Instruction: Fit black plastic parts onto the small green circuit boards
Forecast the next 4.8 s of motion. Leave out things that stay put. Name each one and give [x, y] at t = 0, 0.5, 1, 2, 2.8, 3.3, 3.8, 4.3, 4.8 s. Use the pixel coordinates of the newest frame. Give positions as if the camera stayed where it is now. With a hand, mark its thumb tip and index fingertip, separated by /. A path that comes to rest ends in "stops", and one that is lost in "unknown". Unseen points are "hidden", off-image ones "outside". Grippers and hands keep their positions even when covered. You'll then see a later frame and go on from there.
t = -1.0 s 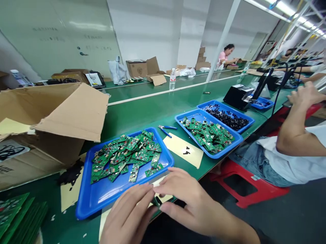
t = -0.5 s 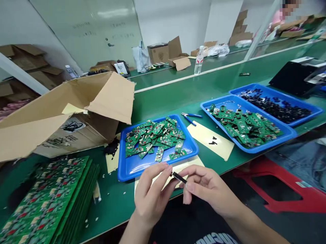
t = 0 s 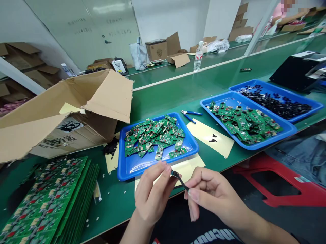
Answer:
small green circuit board: [174, 174] [174, 175] [176, 180] [179, 169] [165, 173] [169, 175] [166, 172] [170, 180] [170, 169]
thin black plastic strip: [183, 184] [183, 181] [196, 178] hidden [173, 177] [180, 182] [174, 176] [178, 171] [183, 167]
left hand: [170, 175]/[172, 169] [174, 181]/[174, 173] [175, 188]/[177, 169] [178, 179]/[186, 173] [161, 181]/[169, 177] [168, 178]/[166, 170] [168, 180]/[163, 164] [165, 174]/[166, 159] [169, 172]/[172, 162]
right hand: [188, 194]/[189, 193] [184, 177]/[185, 179] [182, 176]/[181, 178] [192, 165]/[183, 154] [175, 183]/[167, 171] [174, 178]/[176, 178] [174, 179]/[170, 176] [173, 170]/[171, 174] [175, 167]/[177, 177]

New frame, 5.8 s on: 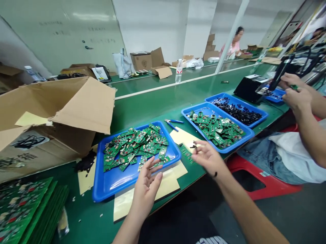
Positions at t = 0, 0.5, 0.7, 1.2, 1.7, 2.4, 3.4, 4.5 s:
small green circuit board: hidden hidden hidden [141, 156] [151, 192] [154, 196] [153, 194] [158, 196]
thin black plastic strip: [195, 148] [230, 122] [237, 124] [181, 158] [157, 178] [160, 181] [159, 183] [159, 177]
left hand: [159, 172]/[153, 158] [141, 151]/[140, 147] [143, 142]/[140, 142] [139, 162]/[141, 169] [148, 184]/[148, 184] [156, 189]/[149, 194] [148, 183]/[149, 174] [155, 183]/[158, 174]
right hand: [194, 155]/[196, 144] [222, 121]/[227, 117] [230, 121]/[235, 114] [181, 158]/[176, 153] [160, 180]/[152, 178] [158, 188]/[159, 183] [163, 183]/[163, 188] [158, 177]/[161, 182]

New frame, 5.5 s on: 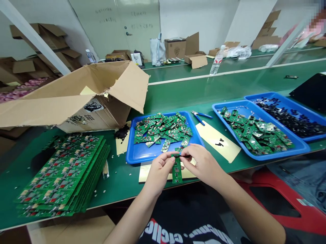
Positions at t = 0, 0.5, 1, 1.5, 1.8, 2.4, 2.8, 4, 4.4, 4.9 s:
small green circuit board: [177, 170] [175, 170] [179, 163] [181, 163] [175, 162] [176, 165] [175, 168] [182, 167] [185, 166] [173, 160]
thin black plastic strip: [181, 155] [182, 156] [186, 161] [191, 168] [182, 170] [181, 169] [180, 158] [174, 169] [196, 173] [188, 170]
left hand: [179, 157]/[180, 153] [180, 159]/[184, 162] [181, 163]/[184, 173] [179, 169]/[185, 155] [172, 164]/[175, 159] [179, 175]/[174, 160] [173, 167]/[175, 154] [182, 170]/[189, 165] [178, 169]/[187, 162] [171, 163]/[174, 158]
right hand: [183, 157]/[183, 160] [183, 155]/[182, 159] [187, 168]/[183, 164] [201, 161]/[193, 157] [182, 169]/[175, 154] [183, 171]/[177, 164] [184, 163]/[178, 162] [192, 155]/[186, 144] [232, 140]/[216, 136] [180, 165]/[177, 161]

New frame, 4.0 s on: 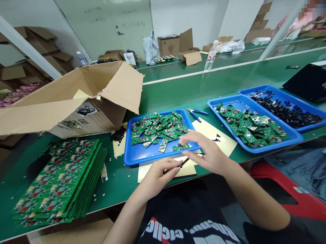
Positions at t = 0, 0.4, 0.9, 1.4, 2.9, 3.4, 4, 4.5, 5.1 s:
small green circuit board: [179, 165] [181, 165] [169, 160] [171, 162] [177, 167] [179, 174] [178, 177] [176, 175] [174, 174]
thin black plastic strip: [171, 168] [192, 171] [184, 169] [177, 166] [185, 160] [185, 168] hidden hidden hidden
left hand: [179, 169]/[186, 164] [175, 168]/[183, 161] [168, 163]/[169, 157] [172, 168]/[170, 156] [172, 168]/[168, 154] [173, 174]/[170, 165] [178, 184]/[182, 175] [175, 183]/[175, 164] [174, 181]/[175, 161]
right hand: [187, 154]/[181, 143] [224, 136]/[209, 133] [176, 164]/[173, 160] [173, 164]/[176, 164] [181, 176]/[183, 159] [182, 182]/[184, 167] [190, 178]/[182, 182] [187, 180]/[182, 183] [185, 179]/[178, 182]

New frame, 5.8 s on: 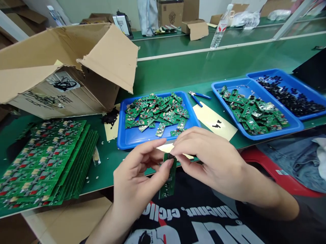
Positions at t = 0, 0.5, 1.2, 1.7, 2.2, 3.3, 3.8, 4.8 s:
small green circuit board: [168, 176] [171, 170] [170, 166] [176, 162] [177, 164] [178, 161] [178, 160] [179, 156]
thin black plastic strip: hidden hidden [187, 149] [190, 151] [192, 164] [195, 162] [193, 157] [195, 158]
left hand: [170, 163]/[167, 142] [166, 167]/[168, 144] [165, 162]/[161, 138] [161, 162]/[164, 153] [162, 168]/[171, 166] [163, 164]/[166, 166] [165, 160]/[166, 168] [166, 158]/[169, 158]
right hand: [180, 155]/[172, 162] [181, 156]/[175, 161] [181, 152]/[175, 155] [186, 166]/[191, 149] [190, 169]/[191, 165] [190, 166]/[183, 163] [188, 159]/[184, 154] [189, 160]/[182, 157]

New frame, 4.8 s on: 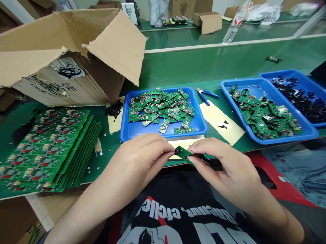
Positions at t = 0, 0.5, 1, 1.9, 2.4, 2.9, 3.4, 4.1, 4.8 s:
small green circuit board: [185, 155] [185, 153] [191, 154] [189, 157] [185, 155] [194, 135] [290, 111] [242, 123] hidden
thin black plastic strip: [202, 158] [203, 156] [205, 151] [201, 154] [194, 147] [209, 133] [238, 130] [276, 126] [285, 148]
left hand: [170, 155]/[173, 155] [172, 152]/[173, 155] [178, 155]/[179, 150] [174, 152]/[181, 149] [176, 146]/[179, 140] [178, 132]/[181, 127] [177, 136]/[180, 133] [255, 126]/[238, 126] [275, 121]/[275, 118]
right hand: [195, 159]/[189, 155] [196, 158]/[189, 153] [201, 156]/[201, 149] [195, 159]/[198, 150] [189, 152]/[192, 145] [205, 135]/[210, 129] [281, 110]/[292, 103] [277, 128]/[285, 128] [289, 147]/[288, 148]

